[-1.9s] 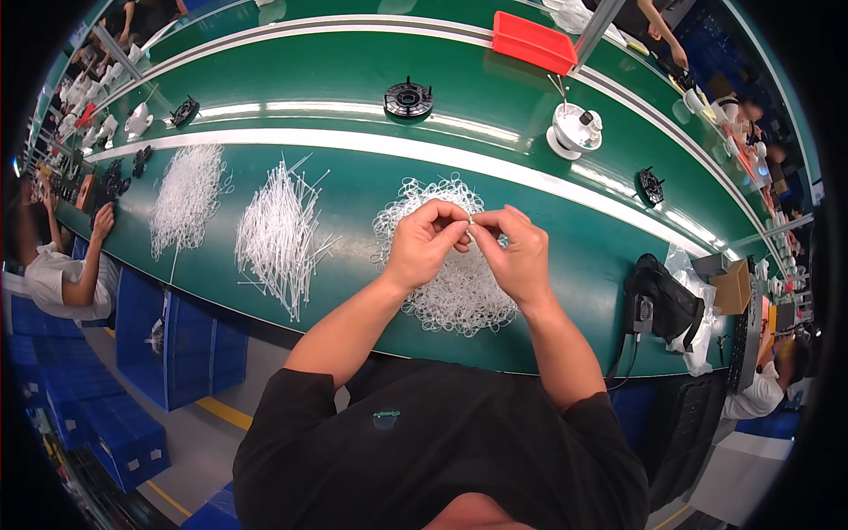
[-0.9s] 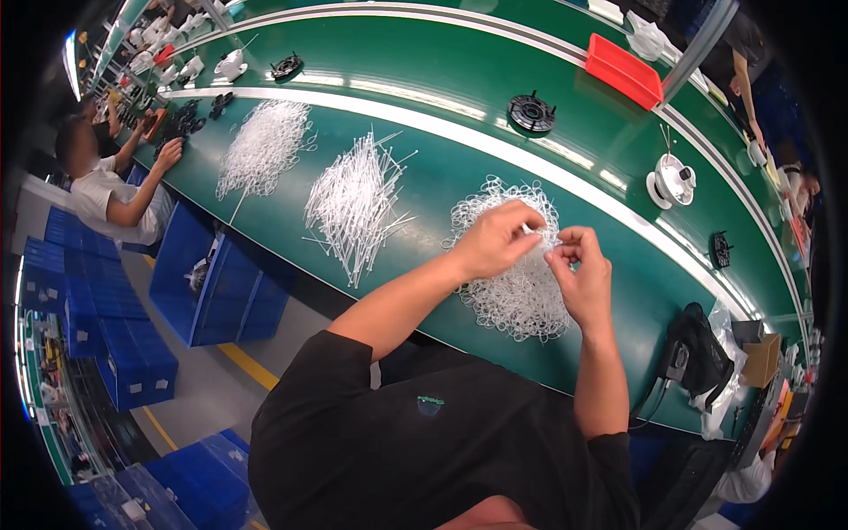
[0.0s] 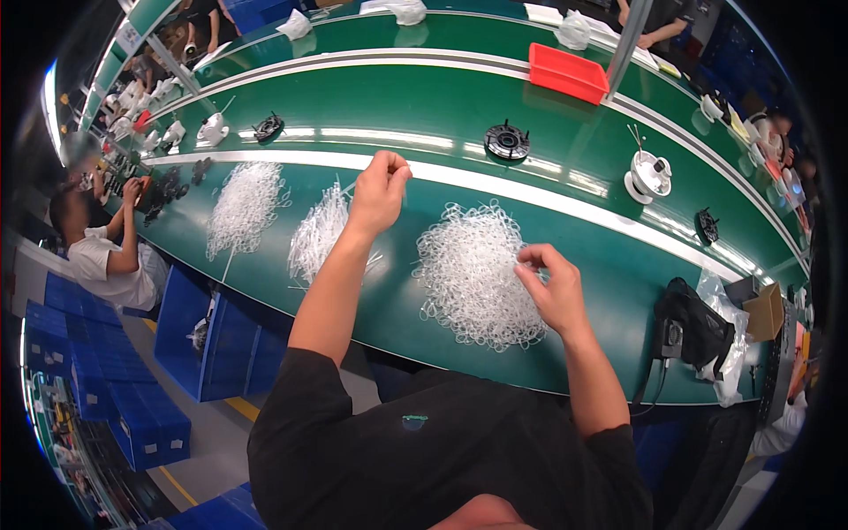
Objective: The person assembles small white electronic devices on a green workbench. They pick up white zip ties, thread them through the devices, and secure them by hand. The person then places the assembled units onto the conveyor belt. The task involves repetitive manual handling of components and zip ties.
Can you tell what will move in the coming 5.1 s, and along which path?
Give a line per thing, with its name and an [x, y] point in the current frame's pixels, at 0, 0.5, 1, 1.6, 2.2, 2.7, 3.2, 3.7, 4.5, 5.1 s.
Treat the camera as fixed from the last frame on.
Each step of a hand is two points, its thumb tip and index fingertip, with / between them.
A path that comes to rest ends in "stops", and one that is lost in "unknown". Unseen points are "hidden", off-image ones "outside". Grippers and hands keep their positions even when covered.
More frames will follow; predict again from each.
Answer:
white zip tie: [401, 179] [500, 249] [493, 253] [502, 251] [498, 268] hidden hidden hidden hidden hidden
white zip tie: hidden hidden hidden hidden hidden hidden [350, 286] [460, 283] [488, 279] [481, 269]
left hand: [406, 173]/[404, 172] [488, 246]/[489, 239] [485, 248]/[486, 241] [492, 256]/[496, 250] [491, 271]/[494, 267] [356, 284]/[350, 283] [347, 282]/[341, 282] [449, 288]/[447, 286] [483, 267]/[483, 263] [473, 268]/[471, 262]
right hand: [518, 270]/[525, 258] [510, 253]/[518, 237] [502, 257]/[504, 252] [506, 256]/[512, 249] [503, 267]/[515, 260] [525, 262]/[529, 255] [522, 265]/[525, 258] [485, 286]/[486, 267] [491, 283]/[498, 277] [489, 276]/[493, 271]

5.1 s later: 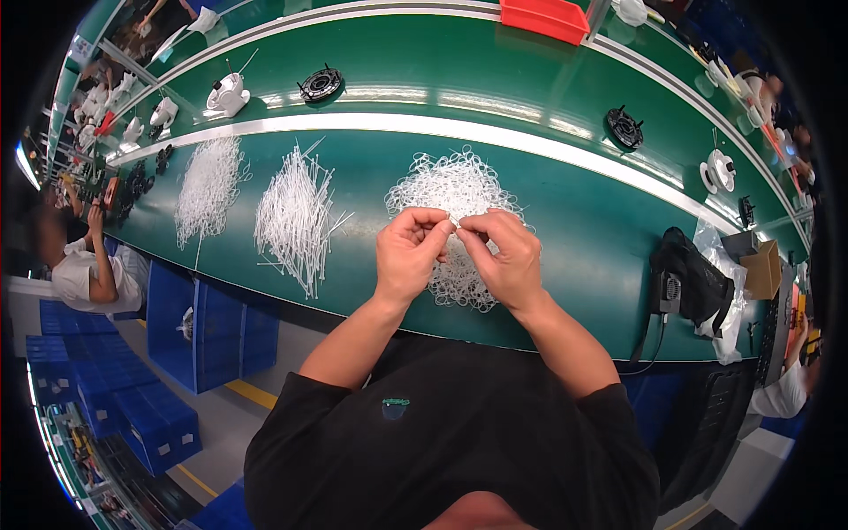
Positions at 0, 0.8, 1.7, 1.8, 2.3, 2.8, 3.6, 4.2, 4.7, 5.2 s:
left hand: [447, 223]/[445, 217] [441, 227]/[438, 219] [331, 154]/[329, 155] [361, 152]/[358, 152] [469, 200]/[466, 197] [476, 215]/[474, 212] [466, 222]/[468, 216] [473, 227]/[475, 219] [327, 175]/[321, 175] [318, 158]/[314, 159]
right hand: [465, 231]/[469, 226] [472, 232]/[476, 227] [490, 237]/[493, 231] [492, 233]/[495, 221] [488, 222]/[490, 216] [498, 205]/[511, 183] [479, 223]/[483, 220] [483, 222]/[490, 214] [493, 225]/[497, 219] [494, 224]/[496, 217]

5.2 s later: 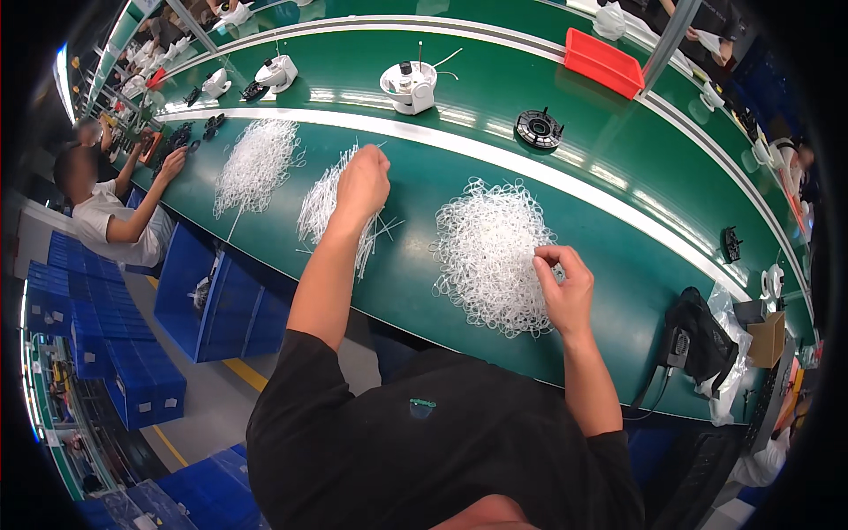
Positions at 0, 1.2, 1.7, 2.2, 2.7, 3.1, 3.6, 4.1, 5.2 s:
white round device housing: [409, 86] [409, 86] [409, 86] [409, 86] [409, 86] [409, 86] [409, 86] [409, 86] [650, 257]
white zip tie: [383, 150] [517, 254] [519, 254] [523, 257] [542, 261] [531, 271] [557, 263] [577, 251] hidden
left hand: [383, 164]/[379, 163] [507, 246]/[508, 240] [510, 255]/[513, 251] [519, 262]/[525, 254] [532, 265]/[533, 257] [526, 283]/[533, 273] [557, 284]/[558, 278] [571, 236]/[567, 232] [596, 208]/[590, 207]
right hand: [539, 261]/[542, 256] [524, 261]/[529, 255] [523, 262]/[533, 253] [532, 262]/[547, 255] [546, 261]/[552, 252] [539, 273]/[549, 261] [559, 268]/[570, 254] [585, 264]/[589, 257] [646, 223]/[640, 218]

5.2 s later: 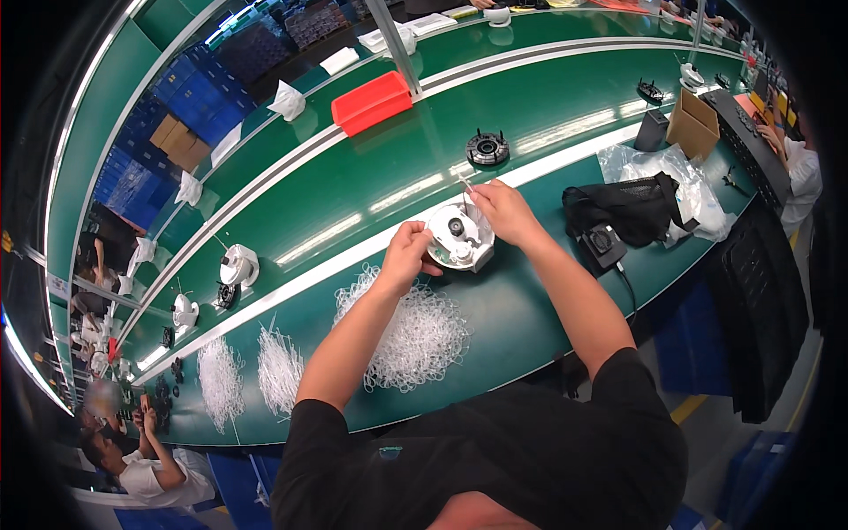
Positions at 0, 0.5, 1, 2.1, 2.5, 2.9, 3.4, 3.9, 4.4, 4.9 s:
white round device housing: [458, 237] [475, 256] [477, 257] [475, 255] [476, 249] [472, 248] [461, 230] [403, 159] [516, 117] [516, 117]
white zip tie: hidden [432, 223] [445, 212] [464, 217] [466, 218] [463, 222] hidden hidden hidden hidden
left hand: [428, 228]/[431, 229] [429, 224]/[427, 219] [438, 217]/[438, 207] [462, 228]/[457, 227] [457, 234]/[458, 231] [451, 226]/[445, 226] [432, 224]/[437, 230] [393, 174]/[399, 183] [423, 288]/[419, 275] [426, 266]/[426, 260]
right hand: [472, 196]/[470, 195] [469, 210]/[466, 208] [464, 217]/[459, 214] [467, 211]/[466, 211] [478, 212]/[476, 215] [480, 229]/[480, 222] [500, 205]/[500, 204] [496, 213]/[497, 212] unknown

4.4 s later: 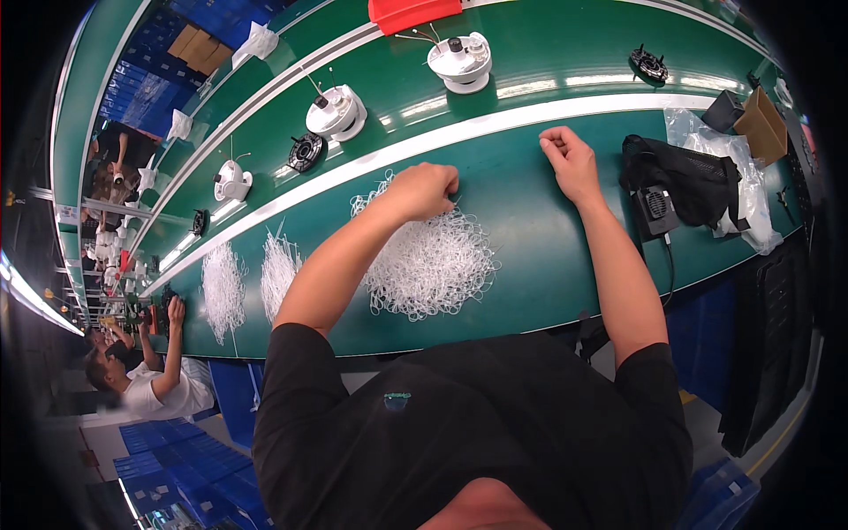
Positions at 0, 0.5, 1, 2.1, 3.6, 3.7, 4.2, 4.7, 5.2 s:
white round device housing: [335, 114] [335, 114] [335, 114] [335, 114] [542, 193] [539, 193] [535, 189] stops
white zip tie: hidden [456, 184] [475, 168] [465, 172] hidden hidden [496, 134] [500, 126] [512, 127]
left hand: [449, 207]/[447, 191] [456, 183]/[457, 176] [461, 148]/[462, 141] [455, 151]/[457, 153] [502, 179]/[497, 178] [501, 180]/[494, 179] [480, 133]/[479, 123] [492, 131]/[492, 123] [501, 133]/[500, 125]

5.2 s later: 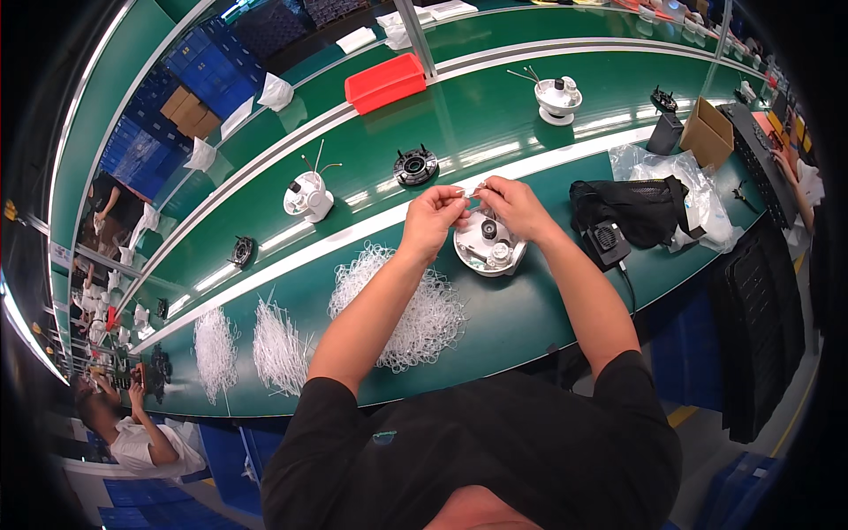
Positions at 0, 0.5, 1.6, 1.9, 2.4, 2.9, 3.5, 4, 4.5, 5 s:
white round device housing: [489, 241] [489, 241] [488, 240] [484, 241] [460, 188] [432, 139] [441, 136] stops
white round device housing: [307, 196] [307, 196] [307, 196] [307, 196] [369, 167] [356, 179] [447, 230] [461, 230] [472, 224] [478, 225]
white zip tie: hidden hidden hidden hidden hidden hidden hidden hidden [432, 233] [436, 192]
left hand: [462, 200]/[461, 193] [470, 200]/[469, 191] [471, 222]/[466, 218] [457, 216]/[451, 215] [352, 174]/[352, 179] [346, 198]/[349, 193] [455, 233]/[459, 231] [426, 255]/[423, 244] [429, 234]/[431, 229] [425, 188]/[425, 187]
right hand: [481, 193]/[480, 196] [479, 204]/[478, 205] [487, 222]/[485, 215] [493, 224]/[492, 215] [487, 177]/[487, 177] [453, 138]/[464, 141] [479, 195]/[473, 192] [496, 197]/[487, 194] [484, 205]/[477, 201] [466, 205]/[462, 205]

